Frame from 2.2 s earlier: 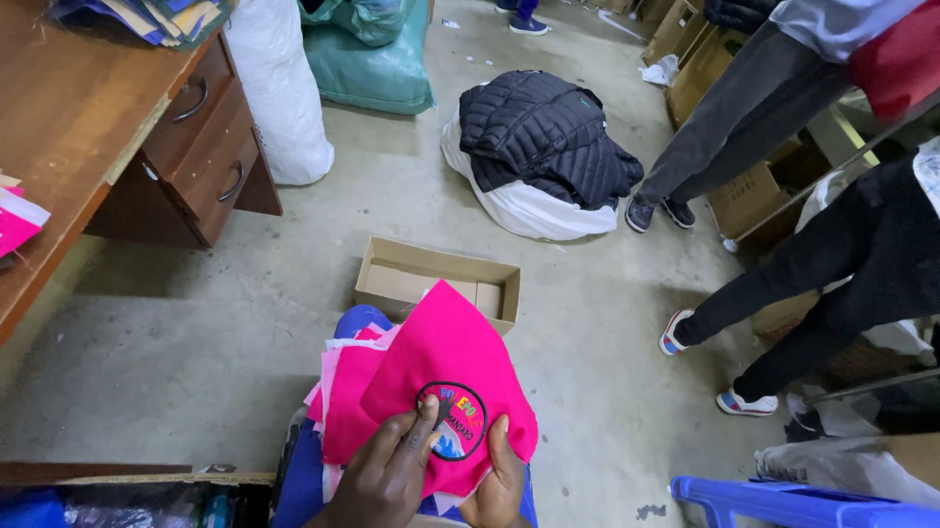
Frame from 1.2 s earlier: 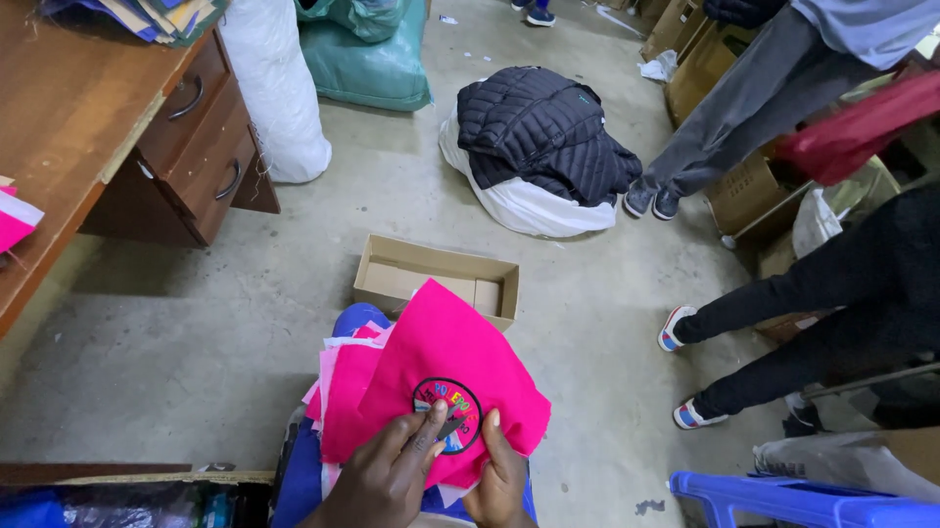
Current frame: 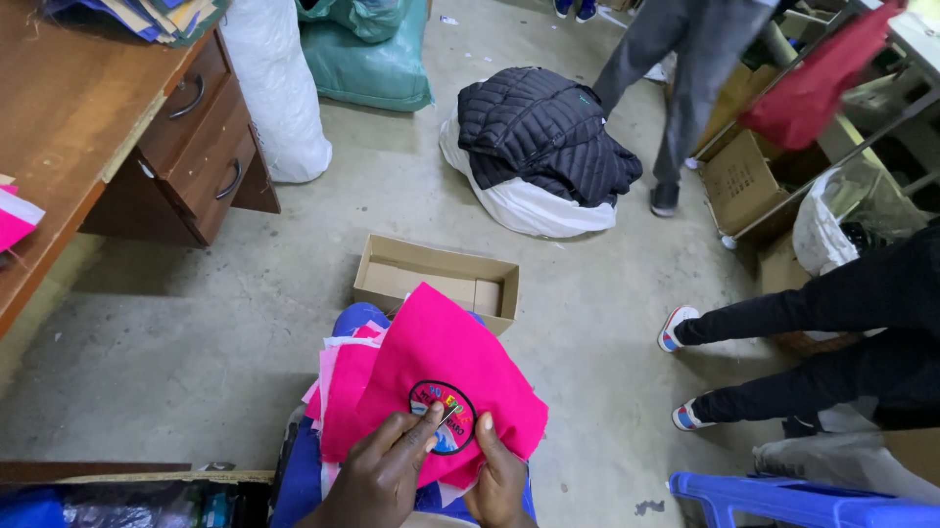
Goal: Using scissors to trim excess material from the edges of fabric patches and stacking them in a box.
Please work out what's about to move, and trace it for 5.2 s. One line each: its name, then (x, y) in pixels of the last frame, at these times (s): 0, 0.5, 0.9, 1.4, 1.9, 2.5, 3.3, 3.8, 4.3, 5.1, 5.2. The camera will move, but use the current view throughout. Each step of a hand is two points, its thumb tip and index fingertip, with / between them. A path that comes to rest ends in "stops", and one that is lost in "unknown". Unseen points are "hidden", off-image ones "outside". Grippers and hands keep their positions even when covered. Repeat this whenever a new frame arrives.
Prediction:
pink fabric patch with round logo: (449, 381) (450, 378) (422, 382) (430, 381) (427, 395) (436, 399) hidden hidden (470, 378) (459, 387) (460, 385)
purple thread snips: (441, 421) (442, 433) (396, 419) (342, 402) (289, 385) (428, 418) (10, 401) outside outside hidden hidden
purple lighter: hidden hidden hidden hidden hidden hidden outside outside (49, 321) (409, 423) (409, 421)
left hand: (428, 441)/(440, 407) (435, 451)/(442, 408) (414, 477)/(414, 432) (351, 401)/(352, 382) (333, 374)/(311, 330) (423, 432)/(428, 393) (49, 399)/(66, 379) outside (57, 348)/(66, 318) (409, 396)/(412, 435) (409, 394)/(418, 433)
right hand: (490, 412)/(471, 387) (493, 409)/(473, 387) (483, 397)/(460, 385) (494, 401)/(475, 391) (496, 394)/(475, 379) (487, 400)/(466, 379) unknown

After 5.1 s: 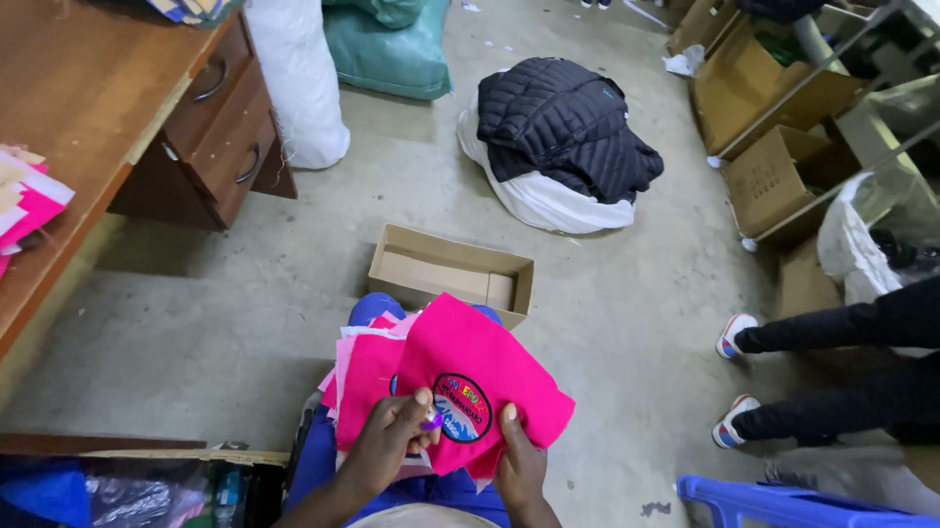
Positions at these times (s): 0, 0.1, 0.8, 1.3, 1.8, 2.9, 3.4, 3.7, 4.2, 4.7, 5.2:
purple lighter: (429, 421) (430, 419) (420, 407) (418, 402) (422, 403) hidden hidden hidden hidden (415, 405) (420, 397)
left hand: (428, 393)/(431, 431) (429, 391)/(436, 430) (426, 419)/(421, 430) (411, 379)/(417, 420) (420, 383)/(428, 418) (444, 404)/(431, 440) (457, 414)/(439, 445) (422, 393)/(413, 430) (409, 384)/(391, 423) (414, 382)/(399, 424) (413, 379)/(401, 416)
right hand: (510, 405)/(506, 382) (505, 410)/(505, 382) (513, 403)/(501, 380) (493, 428)/(495, 397) (491, 428)/(498, 394) (490, 423)/(496, 395) (492, 421)/(497, 396) (516, 397)/(496, 375) (515, 395)/(499, 369) (519, 402)/(507, 373) (518, 403)/(507, 375)

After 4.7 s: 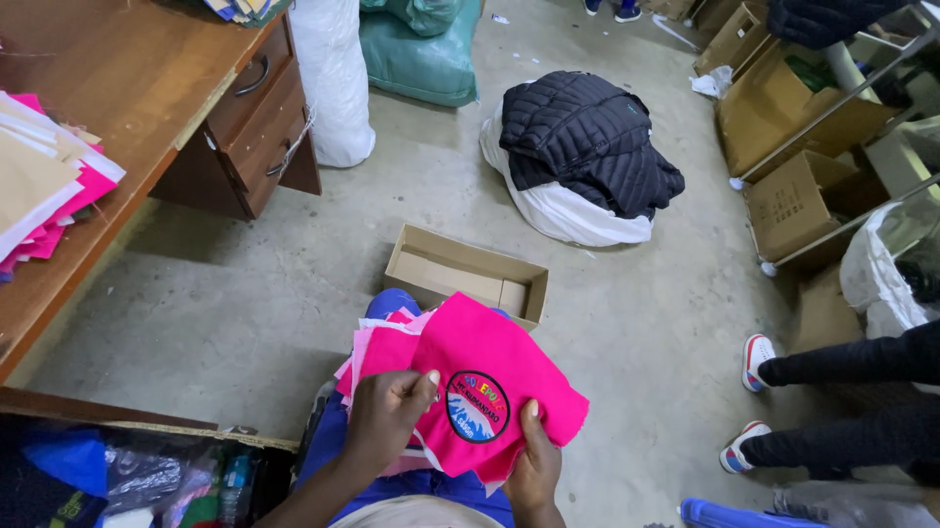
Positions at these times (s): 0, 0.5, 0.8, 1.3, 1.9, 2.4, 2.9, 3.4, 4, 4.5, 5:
pink fabric patch with round logo: (491, 387) (492, 386) (492, 385) (491, 385) (442, 387) (423, 379) (424, 382) (424, 377) (424, 377) hidden hidden
purple lighter: (433, 396) (437, 390) (440, 392) (446, 397) (454, 402) (406, 390) (362, 359) outside outside outside hidden
stack of pink, white and tan fabric patches: (38, 179) (38, 179) (38, 179) (38, 179) (38, 179) (38, 179) (38, 179) (38, 179) (38, 179) outside outside
left hand: (434, 374)/(417, 413) (433, 371)/(419, 406) (435, 372)/(413, 410) (442, 381)/(422, 416) (439, 405)/(452, 410) (412, 397)/(403, 381) (356, 368)/(356, 349) outside outside outside (4, 130)/outside
right hand: (534, 401)/(524, 374) (533, 402)/(523, 375) (532, 402)/(520, 372) (530, 402)/(516, 372) (473, 399)/(476, 362) (470, 397)/(513, 356) (419, 404)/(436, 363) (434, 394)/(449, 363) (333, 304)/(325, 303) outside (61, 174)/(51, 155)

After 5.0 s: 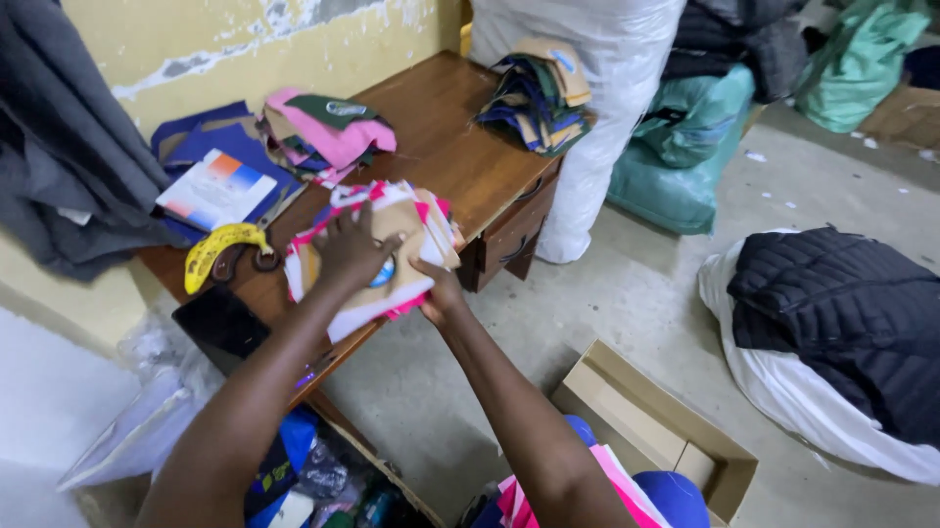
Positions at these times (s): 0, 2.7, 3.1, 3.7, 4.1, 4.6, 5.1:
stack of pink, white and tan fabric patches: (373, 257) hidden hidden outside stops
shallow open cardboard box: (656, 430) (650, 455) (620, 481) outside stops
left hand: (404, 231)/(369, 200) (551, 438)/(562, 440) (556, 469)/(555, 456) outside outside outside outside

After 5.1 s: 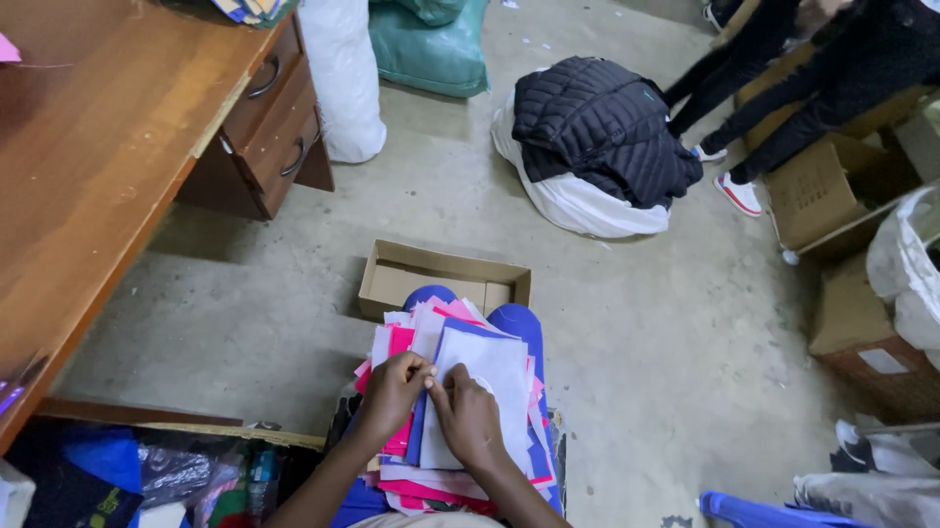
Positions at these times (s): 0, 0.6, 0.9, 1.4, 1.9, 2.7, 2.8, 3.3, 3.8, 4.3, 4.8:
large black-handled scissors: hidden hidden hidden hidden outside outside outside outside outside (42, 209) (441, 385)
blue fabric patch with white backing: (473, 396) (475, 402) (480, 399) (479, 393) (471, 372) (472, 372) (471, 373) (471, 377) (473, 386) (469, 393) (472, 395)
left hand: (431, 370)/(425, 377) (439, 379)/(429, 350) (436, 369)/(434, 366) (426, 373)/(419, 342) outside outside outside outside outside (55, 260)/(66, 258) (411, 435)/(404, 418)
right hand: (429, 378)/(446, 393) (428, 375)/(450, 392) (426, 380)/(451, 393) (449, 390)/(466, 384) (448, 378)/(464, 386) (446, 379)/(464, 396) (445, 380)/(464, 399) (447, 381)/(463, 401) (450, 381)/(461, 401) (455, 374)/(462, 402) (463, 380)/(465, 400)

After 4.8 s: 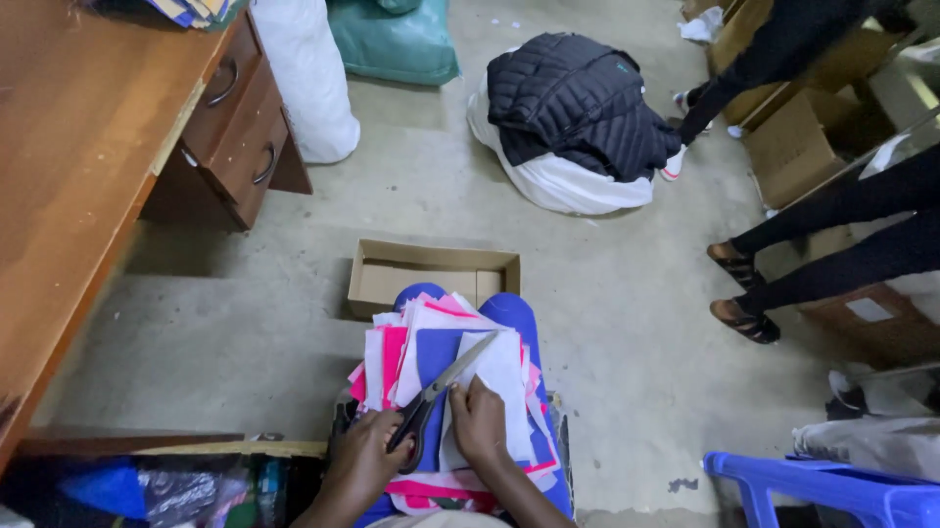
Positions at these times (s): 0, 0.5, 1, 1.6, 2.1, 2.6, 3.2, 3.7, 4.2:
large black-handled scissors: (432, 393) (385, 422) (398, 494) (411, 461) (428, 444) (426, 425) (407, 440) (412, 429) (416, 418)
blue fabric patch with white backing: (467, 396) (471, 402) (466, 380) (476, 380) (471, 383) (455, 395) (441, 395) (435, 389) (439, 387)
left hand: (408, 441)/(401, 425) (376, 472)/(392, 452) outside (387, 508)/(387, 519) (410, 493)/(418, 507) (413, 465)/(425, 483) (388, 486)/(399, 483) (391, 477)/(410, 487) (397, 467)/(414, 475)
right hand: (456, 382)/(461, 402) (448, 376)/(456, 405) (462, 361)/(461, 383) (473, 363)/(469, 393) (468, 370)/(467, 402) (441, 410)/(462, 430) (469, 364)/(474, 393) (451, 362)/(451, 379) (448, 374)/(443, 382)

